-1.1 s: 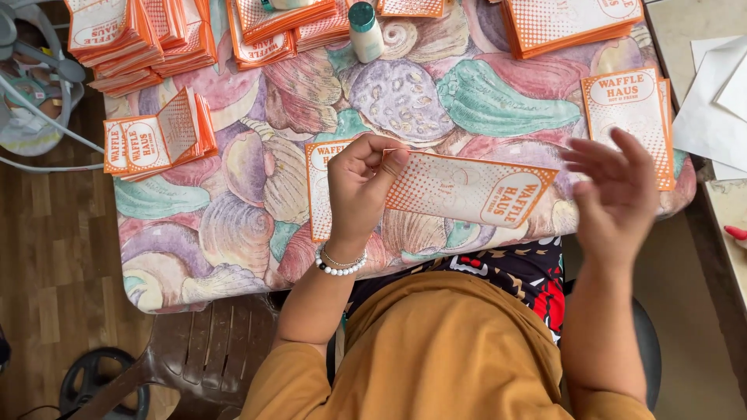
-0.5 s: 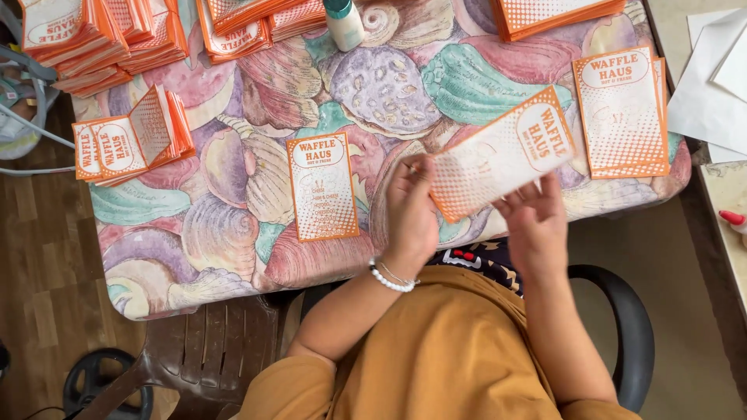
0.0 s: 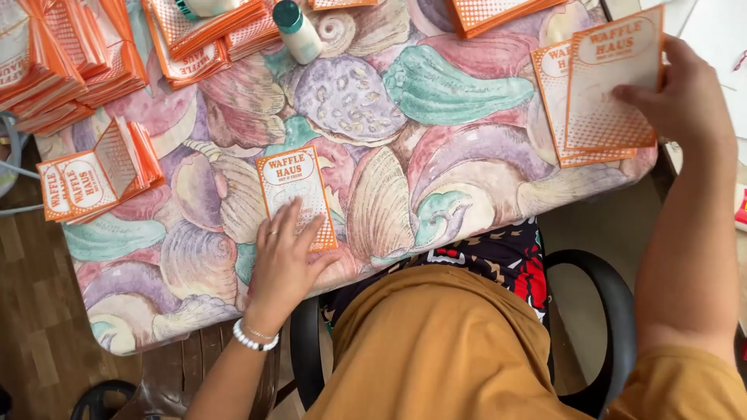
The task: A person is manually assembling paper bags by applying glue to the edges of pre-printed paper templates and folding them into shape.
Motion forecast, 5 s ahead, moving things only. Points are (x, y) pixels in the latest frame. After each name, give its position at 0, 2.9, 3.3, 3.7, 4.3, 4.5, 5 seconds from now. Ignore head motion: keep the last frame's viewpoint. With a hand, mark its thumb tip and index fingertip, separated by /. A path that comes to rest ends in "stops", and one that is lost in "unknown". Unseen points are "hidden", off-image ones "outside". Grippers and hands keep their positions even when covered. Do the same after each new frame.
orange and white Waffle Haus paper bag: (614, 82) (592, 90) stops
orange and white Waffle Haus paper bag: (296, 198) (433, 149) (428, 148) (424, 144) (416, 145) stops
white glue bottle with red tip: (741, 205) (645, 193) (421, 225) (421, 215) (403, 225) (423, 213) (439, 206)
left hand: (342, 254)/(326, 214) (455, 185)/(467, 143) (428, 211)/(459, 165) stops
right hand: (621, 94)/(651, 42) (634, 183)/(677, 174) (448, 205)/(456, 201) (455, 195)/(462, 192) (440, 205)/(450, 201) (460, 192)/(474, 193) (472, 185)/(488, 191)

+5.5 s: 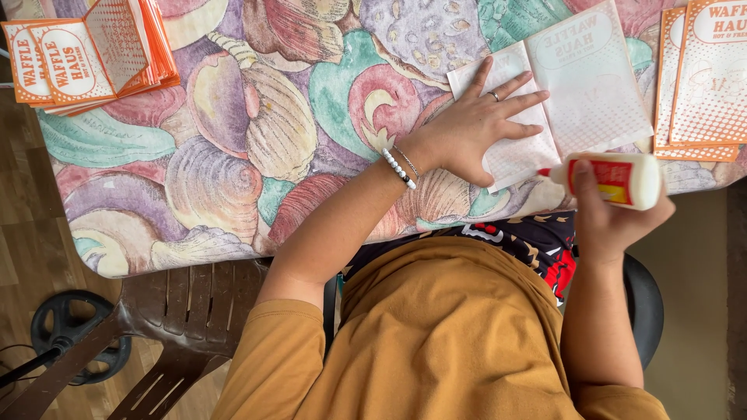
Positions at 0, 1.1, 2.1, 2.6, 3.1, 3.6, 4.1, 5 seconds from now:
orange and white Waffle Haus paper bag: (550, 97) (546, 97) (540, 101) (541, 104) (502, 119) (527, 115) (522, 114) (521, 113)
white glue bottle with red tip: (608, 180) (635, 173) (632, 177) (669, 179) (737, 213) (740, 198) (556, 205) (572, 201)
left hand: (482, 183)/(540, 131) (483, 183)/(539, 133) (482, 184)/(537, 134) (497, 188)/(537, 134) (498, 180)/(514, 162) (533, 179)/(549, 147) (480, 201)/(486, 167) (485, 196)/(489, 165)
right hand: (584, 156)/(608, 166) (612, 149)/(634, 161) (611, 157)/(652, 170) (652, 158)/(700, 179) outside (728, 183)/(738, 168) (517, 199)/(556, 185) (538, 182)/(553, 185)

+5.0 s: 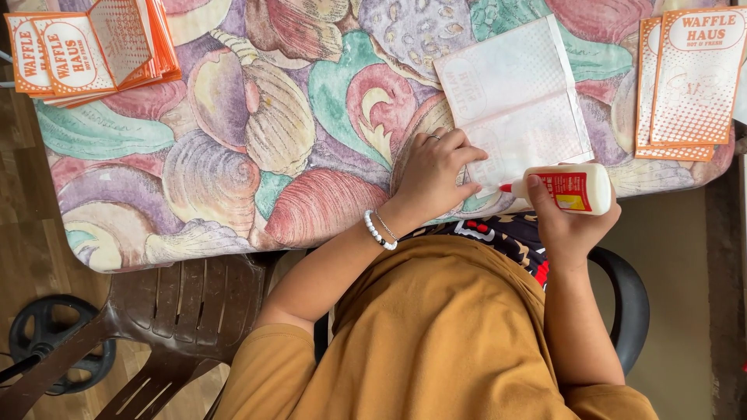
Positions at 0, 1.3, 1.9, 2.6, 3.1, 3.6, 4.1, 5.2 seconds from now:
white glue bottle with red tip: (564, 189) (587, 188) (607, 183) (605, 187) (650, 176) (645, 180) (668, 177) (744, 198)
right hand: (531, 171)/(545, 175) (560, 167)/(587, 178) (579, 163)/(613, 177) (579, 166)/(619, 175) (620, 152)/(660, 161) (616, 158)/(671, 163) (635, 153)/(696, 157) outside

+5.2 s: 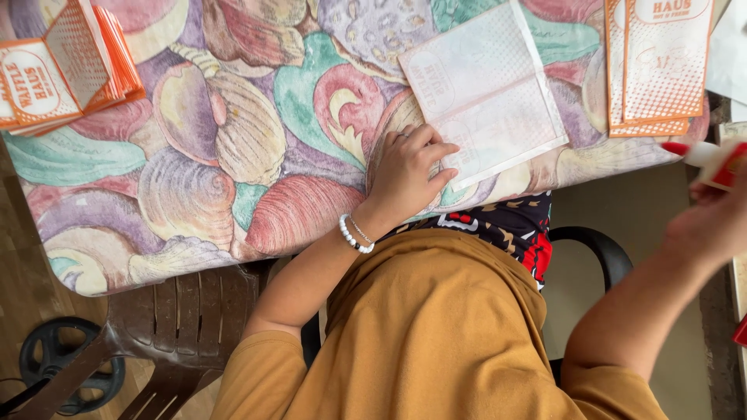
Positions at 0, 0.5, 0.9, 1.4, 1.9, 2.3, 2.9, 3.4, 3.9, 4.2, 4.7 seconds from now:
orange and white Waffle Haus paper bag: (483, 96) (483, 97) (483, 99) (518, 136) (521, 138) (595, 163) (579, 208) (572, 212) (585, 216) (561, 204) (541, 198)
white glue bottle with red tip: (726, 165) outside outside stops
left hand: (455, 173)/(457, 149) (441, 96)/(411, 23) (433, 88)/(420, 62) (495, 177)/(473, 151) (491, 142)/(490, 131) (540, 168)/(538, 128) (556, 173)/(554, 161) (550, 175)/(551, 167) (569, 191)/(564, 183) (562, 196)/(558, 186) (524, 176)/(520, 174)

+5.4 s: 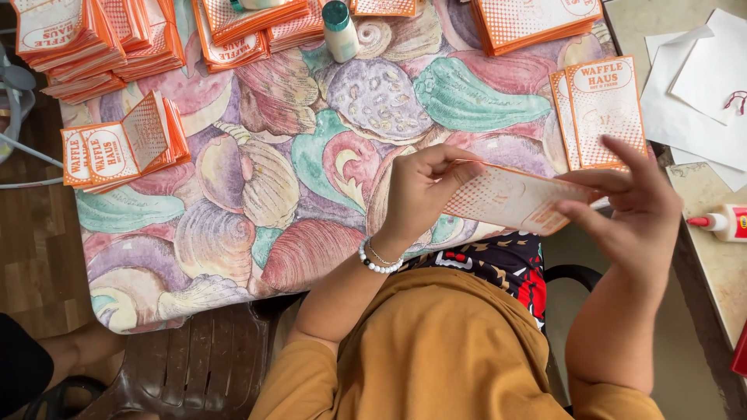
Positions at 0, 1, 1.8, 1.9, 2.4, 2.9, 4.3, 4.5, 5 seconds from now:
orange and white Waffle Haus paper bag: (514, 198) (527, 197) (484, 180) (479, 171) (472, 162) (525, 134) hidden hidden hidden
thin stack of orange paper bags: (594, 119) (594, 119) (594, 119) (594, 119) (594, 119) (594, 119) (594, 65) (569, 76) outside
left hand: (481, 169)/(479, 164) (462, 171)/(462, 163) (448, 158)/(446, 155) (431, 148)/(433, 149) (418, 140)/(418, 136) (469, 142)/(474, 141) (540, 82)/(543, 56) (526, 92)/(528, 83) (473, 4)/(460, 12)
right hand: (558, 209)/(607, 140) (600, 180)/(667, 151) (530, 152)/(539, 159) (607, 133)/(594, 145) (524, 130)/(580, 74) (542, 168)/(563, 138) (570, 93)/(623, 50) (553, 104)/(577, 73) outside

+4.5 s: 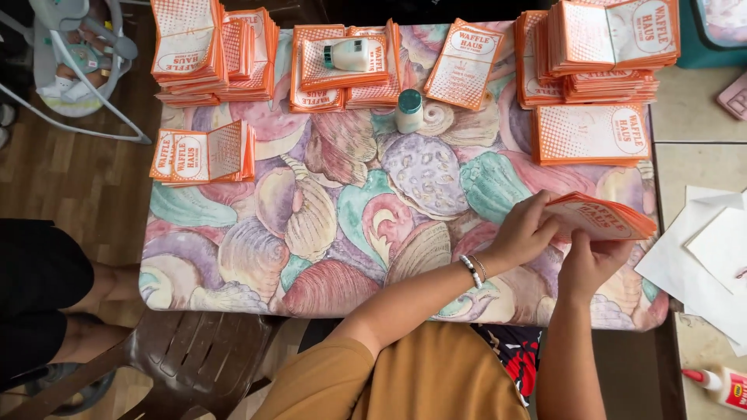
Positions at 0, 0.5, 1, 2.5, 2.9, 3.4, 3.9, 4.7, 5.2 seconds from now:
thin stack of orange paper bags: (600, 217) (607, 134) hidden hidden hidden hidden hidden hidden hidden
thick stack of orange paper bags: (591, 133) (591, 133) (581, 133) (450, 175) (442, 179) (457, 180) (444, 195) (449, 208) (452, 209)
left hand: (559, 216)/(563, 208) (532, 130)/(520, 127) (563, 140)/(545, 140) (417, 182)/(411, 162) (405, 157)/(415, 157) (402, 156)/(416, 160) (398, 154)/(406, 177) (407, 238)/(435, 171) (408, 240)/(432, 178)
right hand: (581, 232)/(609, 215) (623, 144)/(636, 139) (607, 132)/(643, 136) (479, 191)/(534, 139) (449, 199)/(436, 152) (507, 181)/(509, 143) (449, 177)/(445, 171) (448, 261)/(441, 167) (419, 243)/(420, 213)

